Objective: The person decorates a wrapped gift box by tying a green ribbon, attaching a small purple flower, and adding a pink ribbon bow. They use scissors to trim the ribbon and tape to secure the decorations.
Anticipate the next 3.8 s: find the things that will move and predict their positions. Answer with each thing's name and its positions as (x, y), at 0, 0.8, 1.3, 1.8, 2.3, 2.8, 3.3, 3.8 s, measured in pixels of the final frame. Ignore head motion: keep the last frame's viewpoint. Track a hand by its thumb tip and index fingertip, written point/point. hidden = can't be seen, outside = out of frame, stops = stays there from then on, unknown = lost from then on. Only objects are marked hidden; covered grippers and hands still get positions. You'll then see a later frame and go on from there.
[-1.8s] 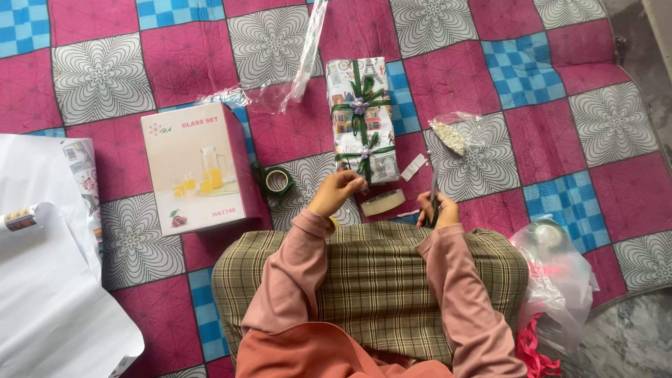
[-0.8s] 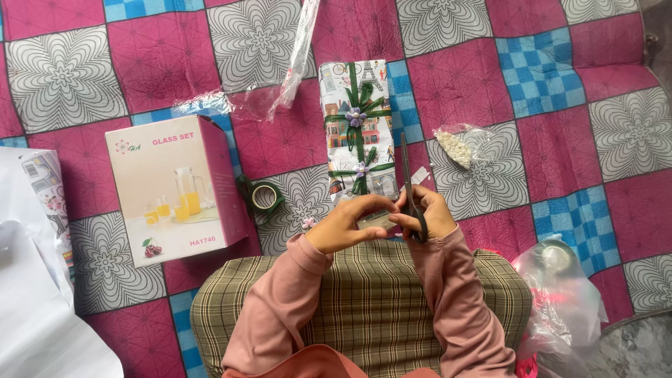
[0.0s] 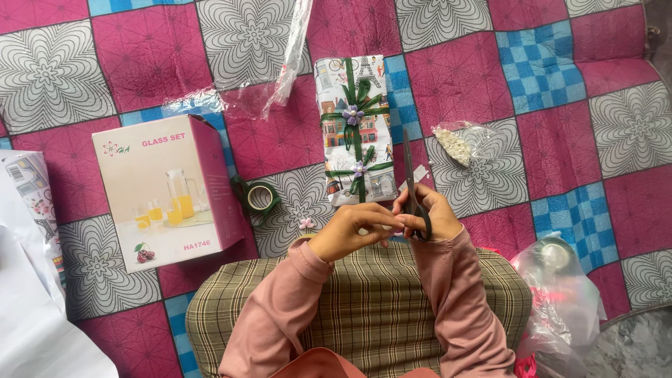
black-handled scissors: (412, 193) (369, 228) (372, 222) (371, 222) (374, 221) stops
left hand: (388, 234)/(400, 225) (354, 189)/(357, 171) (357, 190)/(353, 162) (358, 191)/(351, 160) (359, 193)/(348, 159) (361, 196)/(350, 160) stops
right hand: (399, 218)/(401, 202) (369, 270)/(358, 232) (374, 260)/(363, 227) (372, 264)/(364, 231) (369, 252)/(368, 230) stops

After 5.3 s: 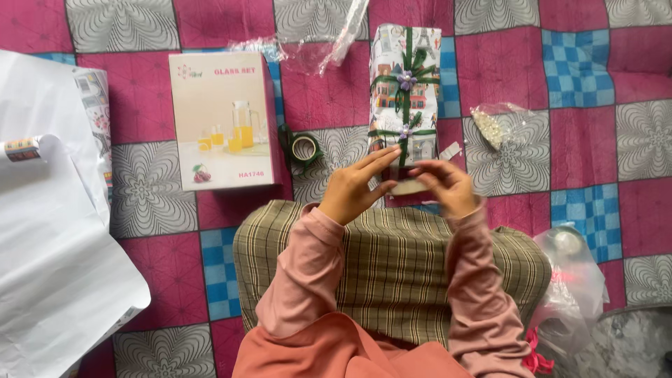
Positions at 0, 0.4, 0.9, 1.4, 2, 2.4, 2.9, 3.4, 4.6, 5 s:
small pale purple flower: hidden hidden hidden hidden hidden (353, 172) (396, 153) (418, 141) (423, 145) (408, 110)
small piece of white tape: hidden (385, 193) (380, 213) (381, 193) (398, 180) (405, 183) (411, 151) (422, 140) (423, 145) (462, 130)
left hand: (396, 185)/(399, 149) (387, 199)/(392, 165) (379, 215)/(387, 194) (376, 195)/(380, 176) (344, 173)/(347, 168) (356, 175)/(353, 167) (393, 148)/(394, 143) (416, 140)/(419, 135) (418, 144)/(418, 140) (404, 110)/(405, 107)
right hand: (422, 179)/(419, 167) (395, 197)/(390, 191) (385, 219)/(380, 215) (388, 198)/(376, 185) (404, 193)/(398, 169) (408, 190)/(412, 181) (423, 166)/(417, 153) (424, 150)/(427, 138) (426, 150)/(427, 136) (464, 137)/(469, 129)

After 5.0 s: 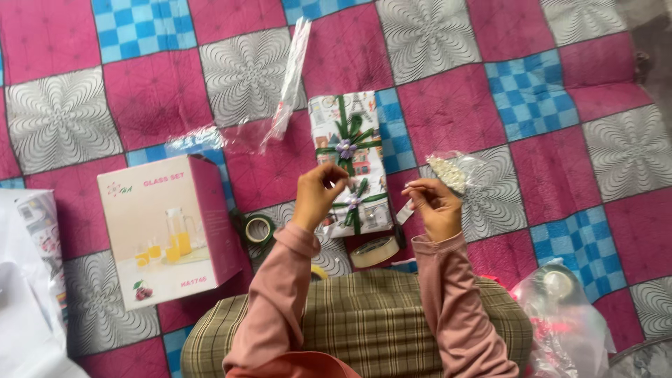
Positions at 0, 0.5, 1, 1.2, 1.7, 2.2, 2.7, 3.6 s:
small pale purple flower: (348, 181) (358, 110) (362, 104) stops
small piece of white tape: (407, 189) (415, 174) (415, 169) (416, 169) (414, 170) (418, 170) (372, 99) (375, 110)
left hand: (343, 182)/(343, 178) (357, 111)/(355, 106) (360, 101)/(360, 99) (363, 115)/(358, 100) (359, 110)/(364, 104) (361, 112)/(363, 99) (365, 112)/(366, 97) (365, 108)/(366, 92)
right hand: (411, 196)/(413, 186) (419, 180)/(421, 175) (416, 177)/(419, 172) (418, 177)/(420, 172) (416, 178)/(419, 172) (419, 179)/(421, 173) (379, 109)/(374, 99) (384, 113)/(376, 106)

